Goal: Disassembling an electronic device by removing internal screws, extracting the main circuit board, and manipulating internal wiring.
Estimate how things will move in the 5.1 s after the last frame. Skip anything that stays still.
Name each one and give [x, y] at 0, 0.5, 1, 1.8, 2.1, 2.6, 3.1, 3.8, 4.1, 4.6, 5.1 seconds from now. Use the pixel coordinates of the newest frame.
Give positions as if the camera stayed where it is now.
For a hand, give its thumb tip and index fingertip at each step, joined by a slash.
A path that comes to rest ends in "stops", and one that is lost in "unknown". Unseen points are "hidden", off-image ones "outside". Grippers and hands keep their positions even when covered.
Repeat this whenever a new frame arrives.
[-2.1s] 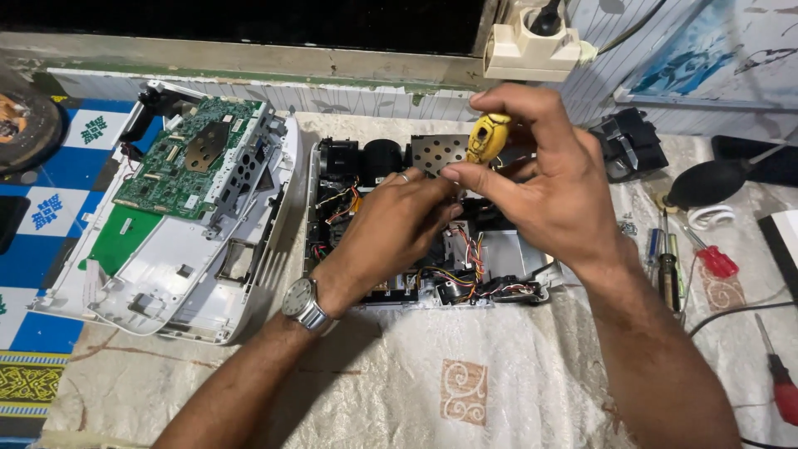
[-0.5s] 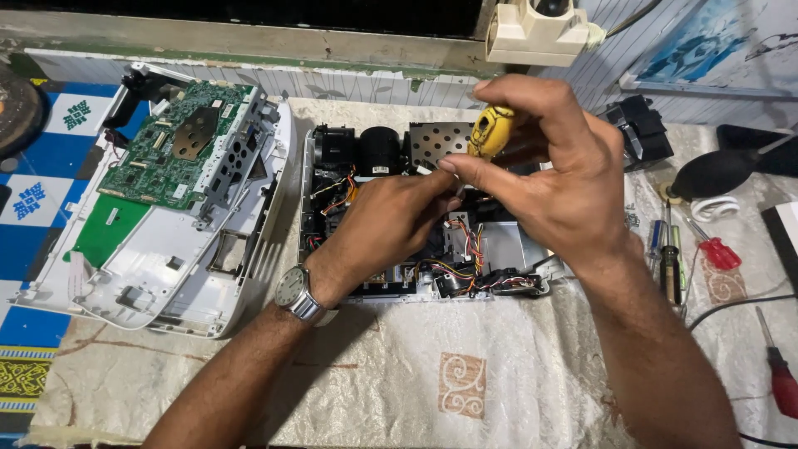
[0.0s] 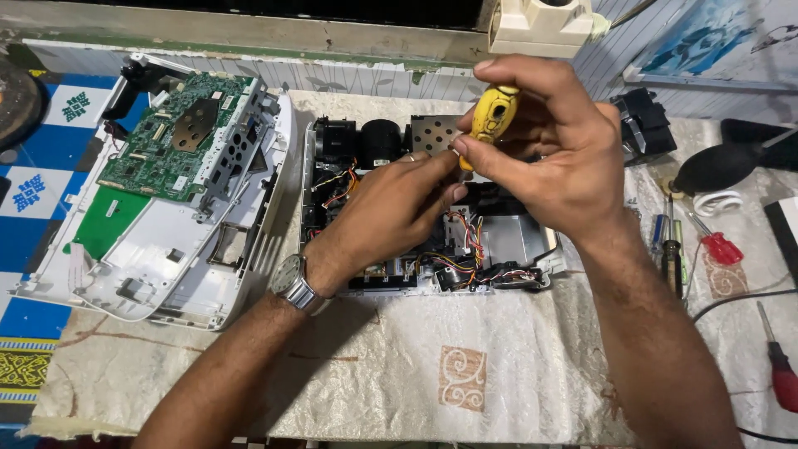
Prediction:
yellow-handled screwdriver: [490, 122] [493, 143] [498, 130] [499, 125] [493, 117] [488, 124] [491, 141] [508, 113] [522, 102] [573, 79] [613, 71]
left hand: [462, 191]/[456, 175] [471, 199]/[466, 187] [478, 195]/[465, 181] [473, 189]/[473, 178] [476, 193]/[465, 182] [474, 195]/[458, 197] [481, 211]/[459, 187] [471, 201]/[470, 189] [475, 200]/[477, 179] [466, 192]/[477, 177] [465, 201]/[478, 181]
right hand: [452, 144]/[483, 73] [472, 170]/[491, 117] [488, 126]/[488, 86] [516, 106]/[491, 72] [496, 121]/[492, 46] [457, 170]/[470, 67] [459, 202]/[452, 152] [473, 180]/[449, 118] [478, 176]/[458, 107] [508, 157]/[498, 81] [533, 143]/[529, 61]

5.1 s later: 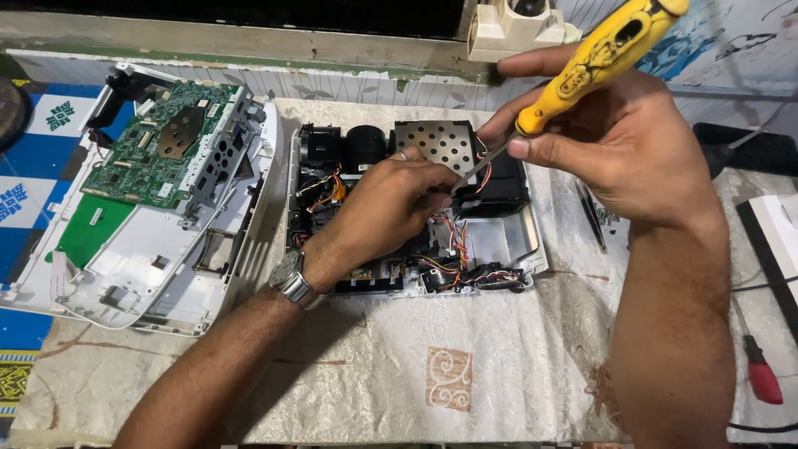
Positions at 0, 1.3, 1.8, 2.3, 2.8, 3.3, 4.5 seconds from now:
yellow-handled screwdriver: [576, 79] [763, 120] [576, 72] [340, 57] [310, 73] [306, 99] [313, 101]
left hand: [448, 204]/[459, 185] [601, 189]/[605, 195] [298, 159]/[301, 147] [317, 207]/[319, 169] [282, 193]/[308, 178] [290, 193]/[316, 169] [329, 177]/[328, 167]
right hand: [506, 146]/[499, 70] outside [493, 108]/[687, 8] [320, 113]/outside [298, 128]/outside [302, 149]/[290, 35] [308, 148]/[300, 40]

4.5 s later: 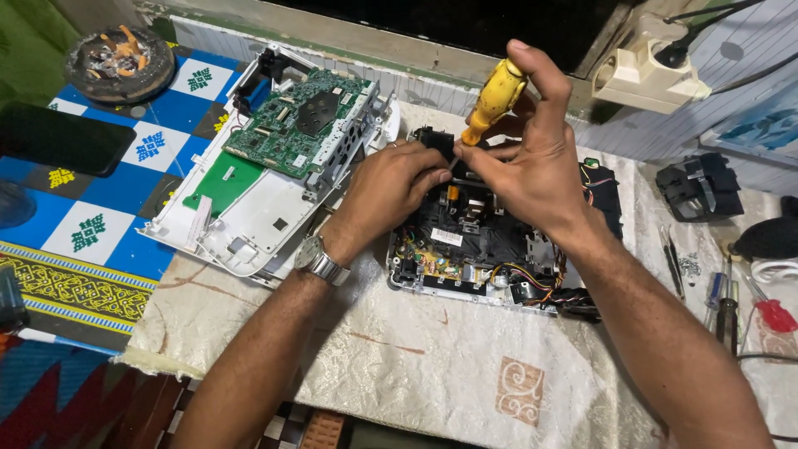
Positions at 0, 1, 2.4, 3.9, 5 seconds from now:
yellow-handled screwdriver: [490, 107] [478, 116] [480, 110] [477, 101] [475, 100]
right hand: [459, 147]/[512, 54] [451, 160]/[489, 70] [454, 137]/[491, 69] [455, 136]/[476, 55] [453, 136]/[474, 55]

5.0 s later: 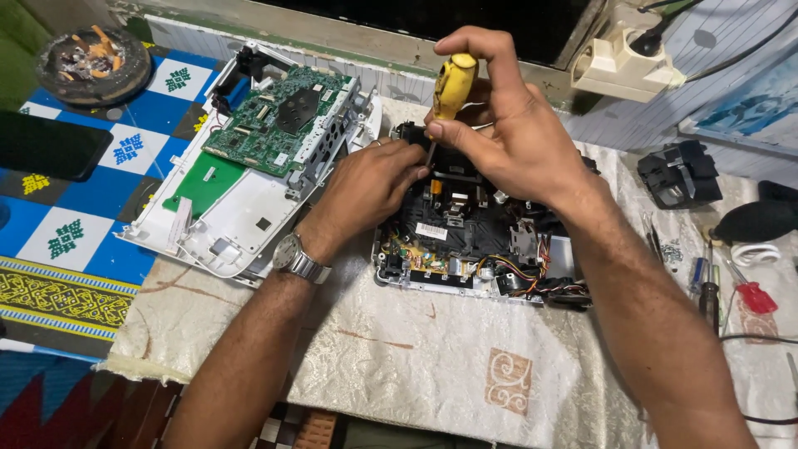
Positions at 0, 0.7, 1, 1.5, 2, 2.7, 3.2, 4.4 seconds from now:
yellow-handled screwdriver: [451, 92] [456, 96] [456, 96] [451, 92] [464, 92] [474, 94] [457, 123] [460, 113]
left hand: [424, 173]/[416, 172] [424, 170]/[421, 165] [427, 173]/[423, 165] [424, 172]/[422, 164] [439, 161]/[436, 152] [440, 159]/[431, 155] [440, 163]/[435, 152] [448, 159]/[443, 143]
right hand: [431, 129]/[447, 47] [435, 127]/[460, 51] [433, 128]/[456, 52] [426, 127]/[452, 47] [448, 120]/[463, 60] [460, 98]/[445, 33] [450, 104]/[469, 90] [420, 69]/[472, 65]

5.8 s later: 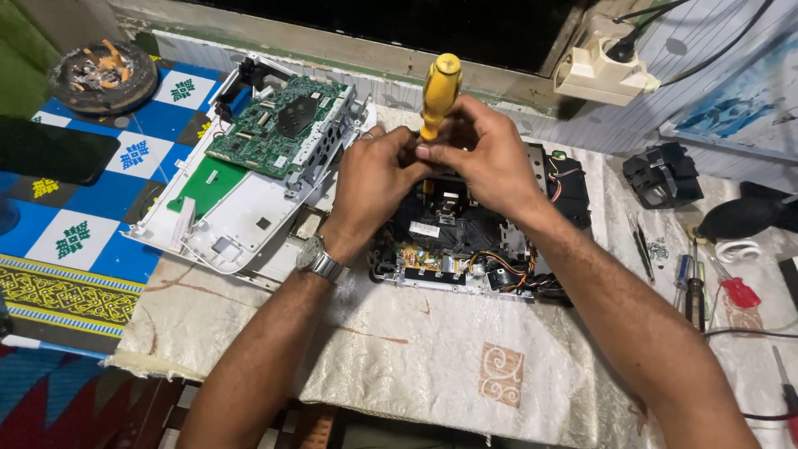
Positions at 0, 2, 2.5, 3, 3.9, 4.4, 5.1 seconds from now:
yellow-handled screwdriver: [438, 100] hidden hidden hidden [551, 113] stops
left hand: [433, 170]/[416, 162] [629, 232]/[629, 234] [665, 247]/[666, 246] [523, 168]/[519, 159] [494, 180]/[489, 174] [502, 177]/[502, 161] [478, 173]/[499, 158]

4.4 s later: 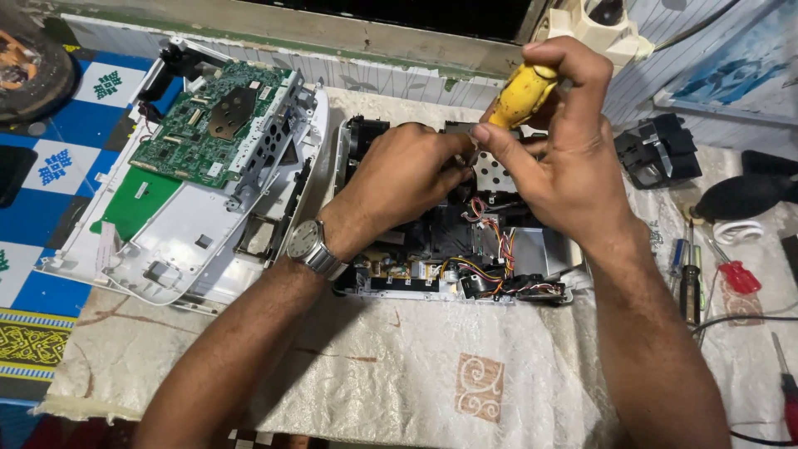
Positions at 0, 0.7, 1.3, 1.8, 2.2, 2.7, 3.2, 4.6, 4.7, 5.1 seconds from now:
yellow-handled screwdriver: [516, 102] [517, 106] [519, 102] [514, 104] [517, 104] [518, 106] [504, 93] [510, 92] [505, 84] [508, 82]
left hand: [468, 173]/[468, 154] [442, 169]/[465, 149] [439, 175]/[471, 139] [445, 180]/[467, 146] [435, 182]/[473, 137] [436, 186]/[455, 169] [448, 178]/[472, 127] [461, 172]/[463, 147] [463, 170]/[458, 149] [466, 171]/[468, 137]
right hand: [480, 130]/[536, 56] [463, 127]/[538, 56] [469, 123]/[539, 50] [466, 126]/[531, 55] [468, 126]/[536, 54] [456, 124]/[542, 57] [483, 114]/[521, 32] [482, 81]/[505, 37] [494, 77]/[505, 14] [513, 67]/[508, 9]

